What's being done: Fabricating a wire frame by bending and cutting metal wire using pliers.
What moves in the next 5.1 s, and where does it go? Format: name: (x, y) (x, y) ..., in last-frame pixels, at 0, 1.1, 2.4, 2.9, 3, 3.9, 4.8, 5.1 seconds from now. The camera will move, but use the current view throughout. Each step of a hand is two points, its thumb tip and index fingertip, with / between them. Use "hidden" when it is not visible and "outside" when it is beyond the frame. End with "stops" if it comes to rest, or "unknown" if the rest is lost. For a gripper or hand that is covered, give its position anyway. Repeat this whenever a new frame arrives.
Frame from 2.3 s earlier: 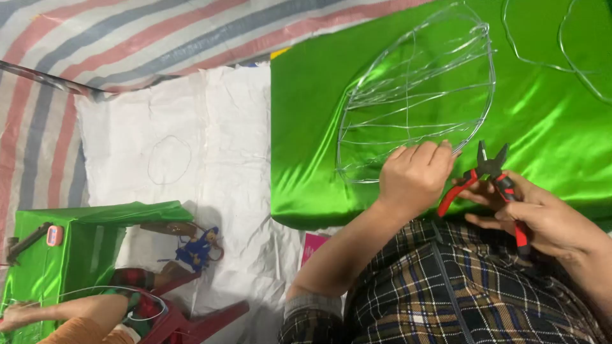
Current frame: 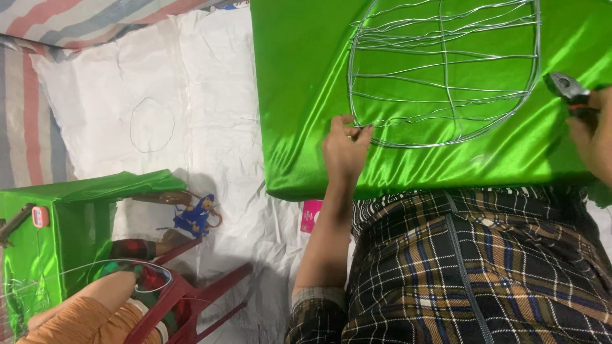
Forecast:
oval silver wire frame with cross wires: (445, 62) (446, 72) (432, 79) (445, 66) (462, 52) (430, 96) stops
left hand: (369, 128)/(354, 121) (359, 132)/(367, 126) (339, 130)/(354, 138) (337, 130)/(358, 112) (336, 125)/(339, 105) (337, 121)/(326, 107) (341, 106)/(336, 98) (332, 104)/(331, 95)

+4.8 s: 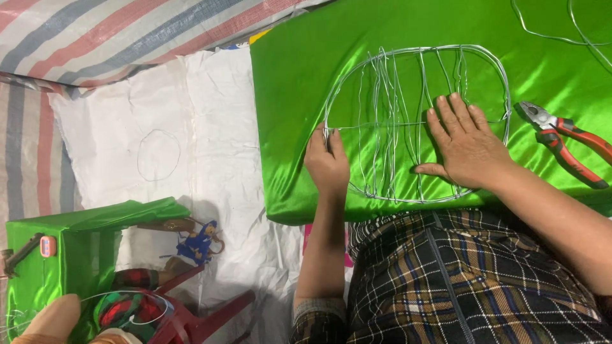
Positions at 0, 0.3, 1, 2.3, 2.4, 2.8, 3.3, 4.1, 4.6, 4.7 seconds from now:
left hand: (333, 133)/(328, 127) (325, 131)/(324, 123) (331, 130)/(328, 125) (318, 124)/(321, 119) (318, 124)/(321, 119) (317, 125)/(320, 120) (319, 126)/(321, 122) (370, 138)/(331, 110) (377, 140)/(333, 105) (374, 140)/(334, 105)
right hand: (415, 169)/(427, 109) (416, 165)/(430, 103) (390, 200)/(375, 144) (402, 160)/(388, 149) (400, 159)/(382, 147) (407, 150)/(400, 148) (408, 155)/(395, 150) (435, 155)/(450, 94) (440, 148)/(446, 95) (440, 149)/(445, 97)

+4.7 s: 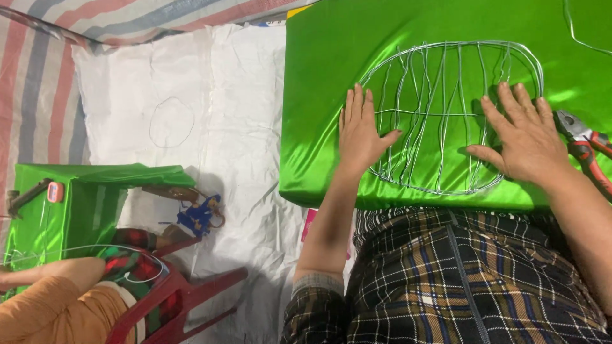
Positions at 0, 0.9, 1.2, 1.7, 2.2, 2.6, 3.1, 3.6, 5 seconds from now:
oval silver wire frame with cross wires: (449, 115) (444, 115) (443, 115) (444, 111) (439, 112) (437, 112) (446, 117) (445, 111) (494, 110)
left hand: (401, 131)/(367, 89) (409, 129)/(376, 91) (425, 131)/(410, 98) (429, 133)/(408, 95) (492, 204)/(502, 154) (488, 226)/(513, 167) (471, 189)/(469, 135) (349, 114)/(337, 96) (469, 73)/(467, 69)
right hand: (469, 147)/(483, 96) (469, 148)/(480, 98) (469, 146)/(485, 95) (502, 122)/(528, 75) (527, 105)/(494, 72) (527, 109)/(491, 76) (546, 101)/(528, 48) (548, 80)/(573, 44) outside

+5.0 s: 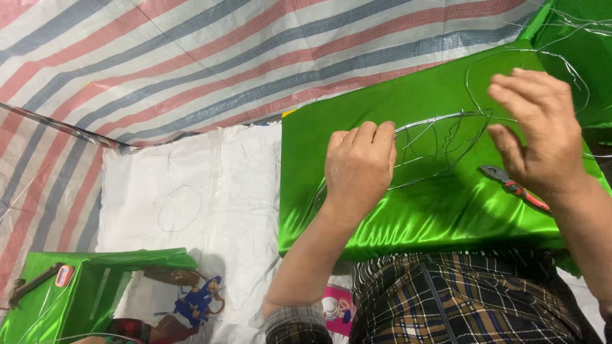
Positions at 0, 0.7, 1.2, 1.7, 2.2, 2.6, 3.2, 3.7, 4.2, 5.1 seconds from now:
oval silver wire frame with cross wires: (411, 153) (417, 159) (421, 156) (419, 157) (422, 154) (422, 157) (422, 158) (407, 131) (408, 146) (405, 160)
left hand: (391, 133)/(388, 131) (416, 128)/(398, 143) (419, 123)/(401, 139) (420, 127)/(400, 141) (419, 126)/(399, 141) (422, 129)/(403, 147) (418, 142)/(400, 144) outside unknown
right hand: (488, 124)/(491, 92) (433, 136)/(442, 124) (438, 125)/(434, 119) (436, 125)/(431, 110) (433, 120)/(445, 115) (431, 127)/(450, 121) (426, 134)/(441, 114) (440, 86)/(447, 82) (421, 188)/(422, 187) (431, 191)/(446, 146)

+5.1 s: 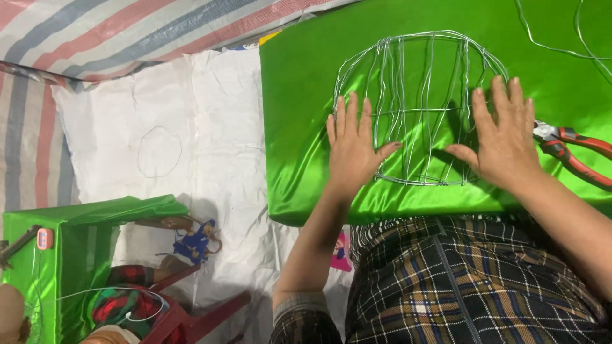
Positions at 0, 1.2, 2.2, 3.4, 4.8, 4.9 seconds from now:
oval silver wire frame with cross wires: (421, 110) (430, 132) (436, 134) stops
left hand: (401, 142)/(367, 98) (421, 176)/(400, 146) (357, 109)/(358, 85) (362, 109)/(357, 88) (353, 103)/(355, 91) (353, 103)/(354, 93)
right hand: (448, 149)/(475, 89) (423, 163)/(408, 131) (415, 162)/(402, 129) (379, 122)/(376, 115) (386, 122)/(369, 115) (386, 122)/(369, 114)

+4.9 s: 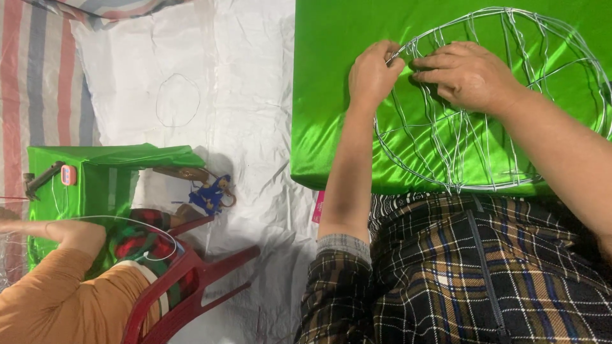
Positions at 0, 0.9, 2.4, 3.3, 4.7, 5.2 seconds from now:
oval silver wire frame with cross wires: (491, 100) (487, 64) (484, 52) (483, 55) (476, 44) (475, 38)
left hand: (397, 60)/(399, 48) (378, 51)/(375, 40) (362, 48)/(370, 45) (378, 48)/(372, 37) (353, 39)/(364, 43) (369, 51)/(367, 33)
right hand: (433, 85)/(415, 74) (469, 177)/(468, 164) (473, 161)/(467, 149) (472, 163)/(468, 148) unknown

